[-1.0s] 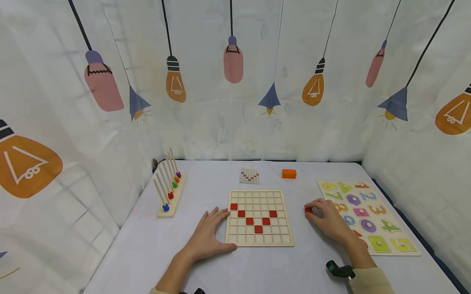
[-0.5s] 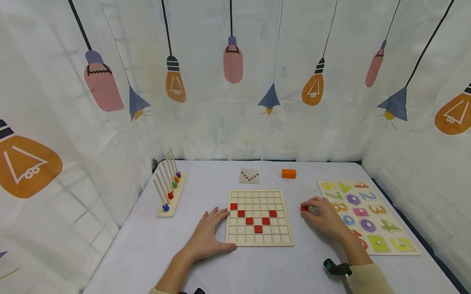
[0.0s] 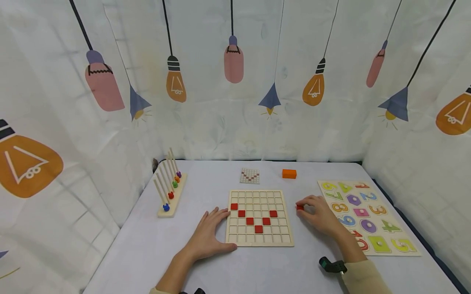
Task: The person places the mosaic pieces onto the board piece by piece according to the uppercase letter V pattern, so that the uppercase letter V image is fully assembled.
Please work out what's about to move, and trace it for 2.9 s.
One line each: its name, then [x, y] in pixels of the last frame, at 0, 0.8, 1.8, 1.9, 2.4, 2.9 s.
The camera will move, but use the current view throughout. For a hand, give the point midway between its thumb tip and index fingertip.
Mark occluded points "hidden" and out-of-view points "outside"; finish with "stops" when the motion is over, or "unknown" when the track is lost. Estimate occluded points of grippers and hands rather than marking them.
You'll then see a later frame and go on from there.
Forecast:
red square mosaic tile: [300, 207] [292, 207] [284, 206] stops
right hand: [291, 210] [283, 210] [275, 209] [274, 209] stops

